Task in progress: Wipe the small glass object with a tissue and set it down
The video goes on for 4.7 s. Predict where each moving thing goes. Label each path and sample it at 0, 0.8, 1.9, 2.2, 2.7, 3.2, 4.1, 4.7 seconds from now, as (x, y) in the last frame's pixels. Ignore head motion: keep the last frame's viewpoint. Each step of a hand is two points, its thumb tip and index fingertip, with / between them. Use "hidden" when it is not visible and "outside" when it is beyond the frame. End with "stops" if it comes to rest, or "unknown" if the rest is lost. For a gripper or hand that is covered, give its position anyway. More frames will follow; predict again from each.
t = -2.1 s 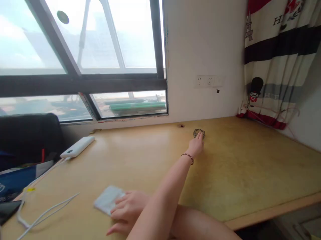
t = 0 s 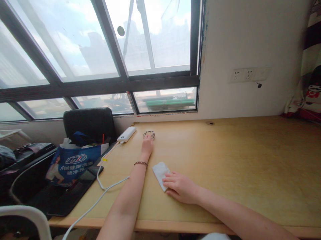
white tissue: (162, 175) (176, 173) (138, 157) stops
left hand: (153, 139)/(153, 136) (174, 161)/(176, 153) (151, 159)/(150, 155) (153, 160)/(153, 157) (184, 156)/(189, 154) (194, 151)/(200, 156) stops
right hand: (169, 194)/(164, 189) (184, 164)/(184, 168) (188, 161)/(190, 167) (188, 161)/(189, 167) (193, 148)/(189, 163) (192, 149)/(191, 164) (189, 152)/(191, 165) (189, 152)/(191, 166)

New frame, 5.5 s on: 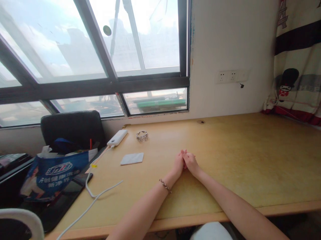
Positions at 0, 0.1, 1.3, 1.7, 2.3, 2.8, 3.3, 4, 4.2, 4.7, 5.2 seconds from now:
white tissue: (132, 159) (132, 159) (149, 147) (185, 152) (182, 148) (189, 146) (186, 146) (185, 146) (186, 147) (188, 149) (186, 154)
right hand: (182, 151)/(184, 164) (182, 151)/(184, 163) (185, 151)/(188, 159) (190, 146)/(188, 152) (191, 145)/(191, 144) (192, 145)/(194, 143) (189, 145)/(191, 141) (192, 144)/(190, 143) (193, 143)/(192, 142) (187, 149)/(188, 145) (187, 150)/(187, 149)

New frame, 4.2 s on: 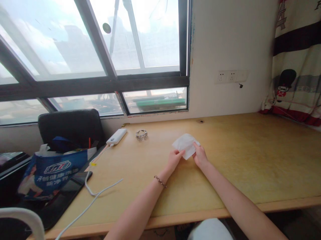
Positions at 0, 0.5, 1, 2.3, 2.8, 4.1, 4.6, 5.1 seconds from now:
small faceted glass dish: (141, 135) (141, 135) hidden (188, 142) (185, 147) (184, 146) (184, 148) (181, 151)
white tissue: (186, 145) (187, 147) (186, 152) (189, 146) (187, 150) (190, 149) (189, 151) (183, 156)
left hand: (185, 150)/(185, 153) (176, 147)/(177, 148) unknown
right hand: (193, 142)/(192, 141) (187, 147)/(188, 144) (186, 149)/(187, 148) (190, 143)/(190, 141) (189, 143)/(188, 148) (191, 144)/(188, 149) (187, 148)/(186, 148) (184, 153)/(183, 154)

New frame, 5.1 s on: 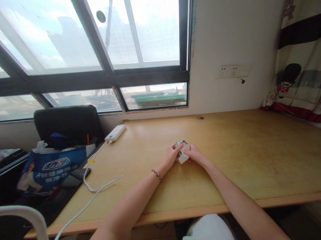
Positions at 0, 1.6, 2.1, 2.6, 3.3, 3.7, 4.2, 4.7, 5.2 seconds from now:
small faceted glass dish: (181, 148) (187, 141) (183, 142) (186, 143) (182, 143) (186, 141) (183, 144) (181, 151) (182, 147)
white tissue: (183, 153) (187, 147) (185, 149) (188, 149) (185, 152) (188, 148) (187, 149) (188, 153) (189, 147)
left hand: (182, 145)/(182, 149) (185, 145)/(189, 147) (175, 140)/(184, 144) (183, 144)/(187, 145) unknown
right hand: (183, 150)/(183, 151) (188, 142)/(185, 147) (189, 142)/(191, 136) (185, 145)/(185, 147) (186, 144)/(187, 141) (189, 142)/(187, 145) (189, 141)/(188, 145) (186, 141)/(183, 149) (188, 142)/(184, 144)

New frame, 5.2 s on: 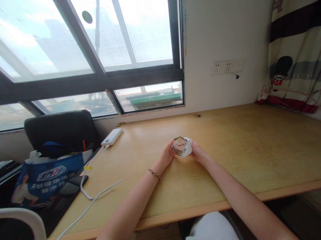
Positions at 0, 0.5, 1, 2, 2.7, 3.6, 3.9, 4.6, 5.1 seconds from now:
small faceted glass dish: (180, 147) (179, 140) (185, 144) (185, 144) (189, 143) (181, 141) (186, 141) (183, 146) (185, 144)
white tissue: (187, 147) (186, 143) (187, 147) (189, 141) (192, 139) (176, 141) (178, 143) (179, 148) (183, 142)
left hand: (174, 141)/(180, 144) (180, 147)/(178, 142) (186, 153)/(181, 145) (187, 153)/(183, 142) (186, 152)/(182, 141) (177, 142)/(180, 141) (169, 141)/(180, 141) (178, 143)/(182, 141) (180, 144)/(181, 138)
right hand: (186, 141)/(182, 144) (188, 137)/(184, 139) (185, 143)/(185, 142) (192, 142)/(187, 138) (187, 141)/(185, 138) (188, 139)/(186, 141) (192, 136)/(187, 138) (188, 138)/(184, 141) (190, 137)/(186, 138)

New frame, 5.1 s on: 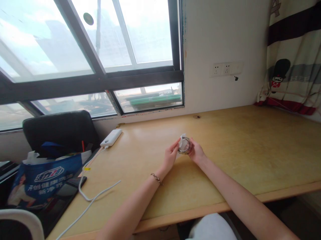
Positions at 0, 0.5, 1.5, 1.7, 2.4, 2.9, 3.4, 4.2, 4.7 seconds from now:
small faceted glass dish: (185, 145) (188, 144) (191, 142) (191, 142) (190, 144) (181, 149) (180, 142) (183, 141) (182, 144)
white tissue: (183, 143) (181, 138) (186, 139) (184, 139) (182, 143) (178, 138) (182, 156) (173, 140) (174, 139)
left hand: (179, 145)/(181, 139) (181, 150)/(186, 142) (179, 153)/(187, 143) (178, 154)/(187, 144) (182, 155)/(190, 146) (178, 147)/(181, 139) (174, 142)/(182, 144) (172, 143)/(175, 142) (180, 148)/(183, 144)
right hand: (190, 138)/(185, 140) (192, 138)/(188, 138) (196, 138)/(193, 138) (197, 138)/(193, 137) (194, 139)/(191, 139) (185, 141)/(184, 147) (177, 150)/(176, 149) (180, 149)/(186, 134) (178, 151)/(184, 136)

